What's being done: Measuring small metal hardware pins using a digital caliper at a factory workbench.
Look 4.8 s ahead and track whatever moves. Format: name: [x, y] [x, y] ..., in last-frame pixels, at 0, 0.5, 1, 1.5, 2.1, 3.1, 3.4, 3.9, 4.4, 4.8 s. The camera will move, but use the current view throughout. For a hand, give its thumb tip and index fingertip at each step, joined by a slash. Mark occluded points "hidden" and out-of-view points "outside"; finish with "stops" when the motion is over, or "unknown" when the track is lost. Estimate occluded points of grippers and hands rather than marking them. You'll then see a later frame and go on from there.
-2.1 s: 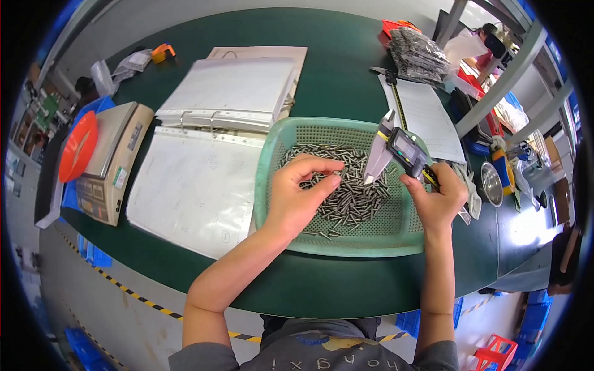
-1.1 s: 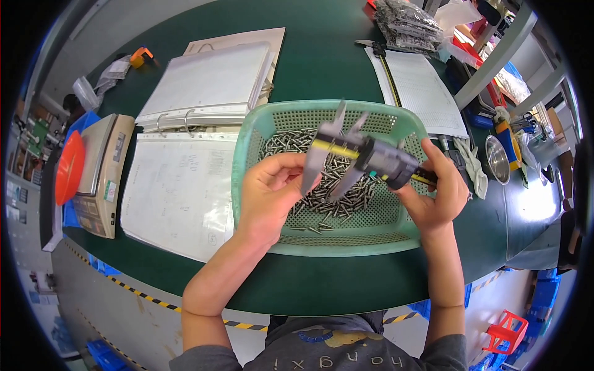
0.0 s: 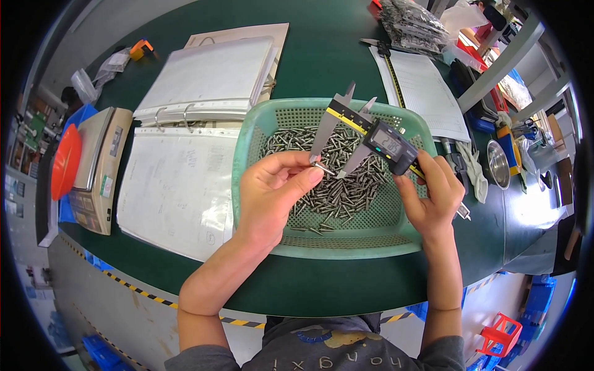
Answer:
digital caliper: [386, 145] [385, 146] [374, 150] [376, 126] [363, 131] [400, 136] [390, 140] [393, 150] [389, 152] [385, 153]
left hand: [317, 174]/[316, 158] [317, 177]/[313, 159] [308, 178]/[310, 162] [298, 192]/[293, 181] [277, 148]/[277, 143] [304, 172]/[303, 167] [310, 177]/[313, 159] [322, 182]/[320, 166] [319, 181]/[319, 163] [317, 181]/[316, 165]
right hand: [398, 174]/[417, 153] [394, 176]/[417, 165] [389, 178]/[413, 170] [392, 159]/[411, 146] [369, 163]/[389, 155] [392, 167]/[413, 147] [397, 170]/[414, 151] [400, 177]/[417, 157] [397, 179]/[415, 160] [392, 180]/[414, 169]

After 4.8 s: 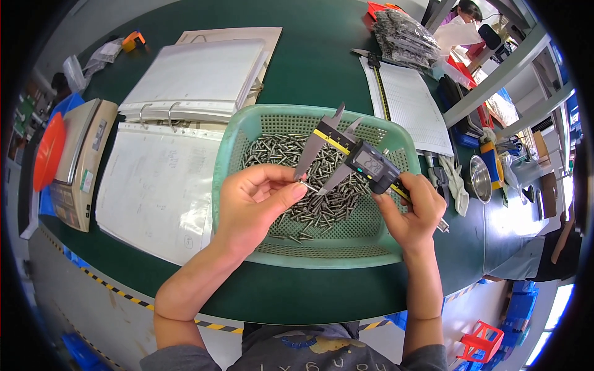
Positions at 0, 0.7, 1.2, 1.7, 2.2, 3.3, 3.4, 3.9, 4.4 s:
digital caliper: [370, 165] [370, 153] [357, 149] [360, 160] [370, 166] [362, 165] [362, 165] [354, 166] [366, 148]
small metal pin: [310, 186] [291, 195] hidden hidden hidden hidden hidden hidden hidden
left hand: [301, 190]/[301, 173] [288, 200]/[285, 192] [274, 174]/[276, 167] [300, 186]/[293, 172] unknown
right hand: [376, 192]/[398, 182] [376, 183]/[396, 170] [372, 178]/[390, 167] [373, 186]/[392, 174] [376, 189]/[395, 177] [371, 191]/[391, 181] [370, 191]/[391, 181] [368, 192]/[391, 185] [376, 179]/[395, 166]

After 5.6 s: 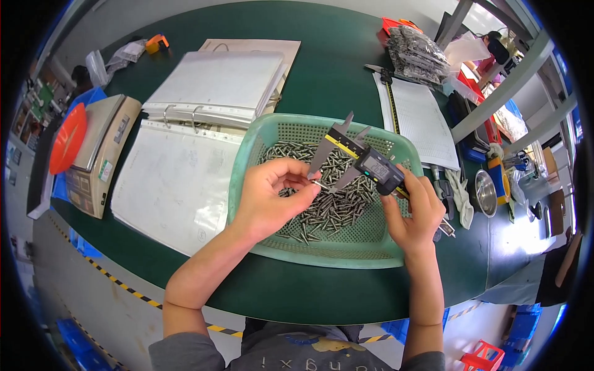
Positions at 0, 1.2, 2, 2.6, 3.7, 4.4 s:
digital caliper: [378, 170] [401, 164] [370, 160] [363, 154] [383, 166] [369, 168]
small metal pin: [321, 185] [347, 181] [307, 185] hidden hidden hidden
left hand: [317, 190]/[315, 175] [342, 187]/[339, 175] [301, 184]/[299, 175] [300, 171]/[306, 162] [320, 182]/[317, 169] [309, 184]/[306, 174]
right hand: [386, 194]/[400, 168] [409, 190]/[418, 175] [377, 191]/[395, 173] [376, 187]/[394, 169] [387, 192]/[404, 176] [378, 196]/[398, 185]

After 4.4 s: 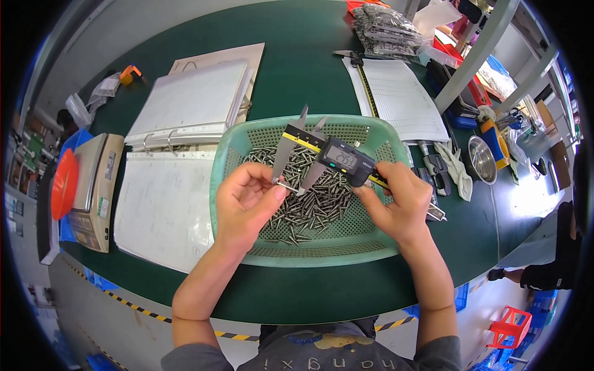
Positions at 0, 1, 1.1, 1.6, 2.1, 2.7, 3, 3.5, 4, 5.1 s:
digital caliper: [343, 160] [344, 140] [345, 140] [352, 150] [355, 155] [350, 156] [337, 160] [344, 140] [348, 149] [344, 159]
small metal pin: hidden hidden hidden [284, 178] [291, 181] [290, 185] [284, 190] hidden hidden hidden
left hand: [280, 188]/[277, 179] [280, 167]/[284, 160] [275, 167]/[279, 159] [279, 183]/[276, 168] [284, 187]/[279, 173] [283, 188]/[278, 174] [275, 188]/[272, 176] [293, 160]/[298, 153] [278, 180]/[276, 168] [280, 191]/[276, 178]
right hand: [359, 186]/[377, 172] [359, 170]/[377, 153] [357, 170]/[375, 152] [363, 177]/[380, 158] [364, 181]/[380, 161] [360, 184]/[379, 170] [354, 185]/[371, 167] [360, 169]/[376, 152] [361, 174]/[376, 156] [357, 185]/[376, 170]

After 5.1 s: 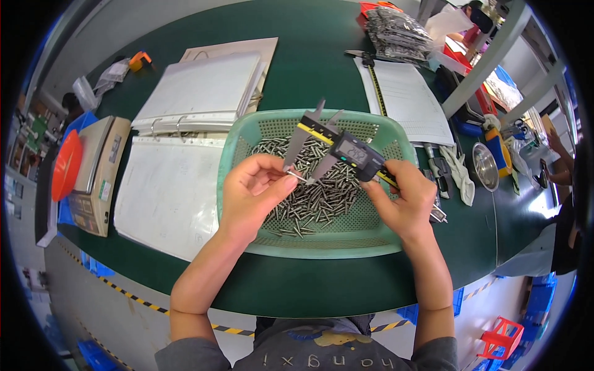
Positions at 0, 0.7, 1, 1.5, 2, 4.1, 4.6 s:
digital caliper: [355, 155] [352, 145] [354, 138] [329, 141] [331, 129] [355, 157] [320, 146]
small metal pin: hidden hidden hidden hidden hidden [297, 179] [282, 169]
left hand: [291, 181]/[287, 168] [286, 166]/[288, 161] [297, 159]/[307, 148] [280, 152]/[279, 144] [267, 136]/[264, 132] [289, 184]/[289, 167] [248, 167]/[250, 162]
right hand: [366, 181]/[385, 167] [366, 174]/[382, 156] [369, 169]/[384, 150] [337, 173]/[354, 156] [333, 161]/[353, 145] [365, 183]/[384, 171] [336, 177]/[351, 158]

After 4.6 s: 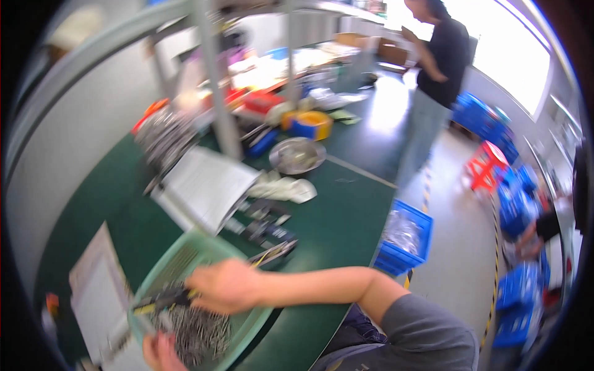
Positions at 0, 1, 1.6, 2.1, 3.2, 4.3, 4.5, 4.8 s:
digital caliper: [173, 297] [167, 290] [185, 279] [198, 278] [193, 282] [170, 295] [168, 297] [175, 293]
small metal pin: [174, 326] [162, 323] [171, 319] [183, 324] [184, 325] hidden hidden hidden
left hand: [162, 339]/[161, 334] [168, 326]/[165, 326] [177, 327]/[167, 321] [184, 330]/[173, 322] [179, 330]/[172, 324] [167, 326]/[159, 319] [170, 327]/[166, 326] [177, 333]/[172, 329]
right hand: [202, 303]/[196, 283] [195, 298]/[195, 278] [212, 287]/[204, 268] [219, 284]/[211, 268] [217, 289]/[212, 272] [202, 299]/[195, 279] [200, 299]/[192, 277] [205, 298]/[195, 277]

